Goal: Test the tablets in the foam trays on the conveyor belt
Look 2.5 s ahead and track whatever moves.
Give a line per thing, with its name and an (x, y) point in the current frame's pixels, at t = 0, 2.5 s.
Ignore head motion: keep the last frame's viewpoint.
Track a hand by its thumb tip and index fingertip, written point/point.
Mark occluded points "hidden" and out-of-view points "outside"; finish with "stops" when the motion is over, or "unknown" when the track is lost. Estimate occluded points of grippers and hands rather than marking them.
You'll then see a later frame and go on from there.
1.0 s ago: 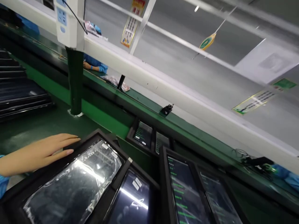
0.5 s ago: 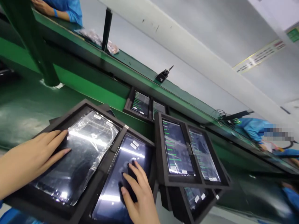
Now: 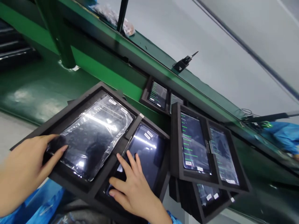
left hand: (65, 149)/(57, 135) (54, 152)/(60, 137)
right hand: (112, 191)/(110, 183) (125, 183)/(127, 168)

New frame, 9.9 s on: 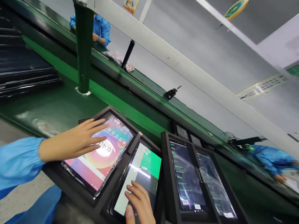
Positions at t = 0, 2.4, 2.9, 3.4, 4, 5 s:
tablet in wrinkled plastic film: (99, 152) hidden hidden (96, 160) stops
right hand: (130, 204)/(125, 194) (150, 171)/(153, 159) unknown

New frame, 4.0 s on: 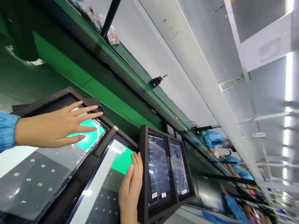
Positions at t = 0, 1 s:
left hand: (85, 137)/(99, 130) (76, 130)/(91, 124)

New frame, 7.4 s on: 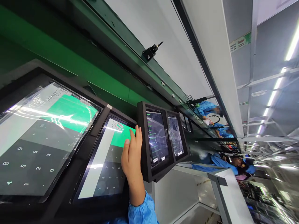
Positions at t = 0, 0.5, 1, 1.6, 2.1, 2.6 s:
right hand: (127, 140)/(128, 128) (128, 140)/(128, 128) (125, 150)/(128, 136) (97, 176)/(90, 167) (103, 167)/(96, 160) (106, 164)/(99, 158)

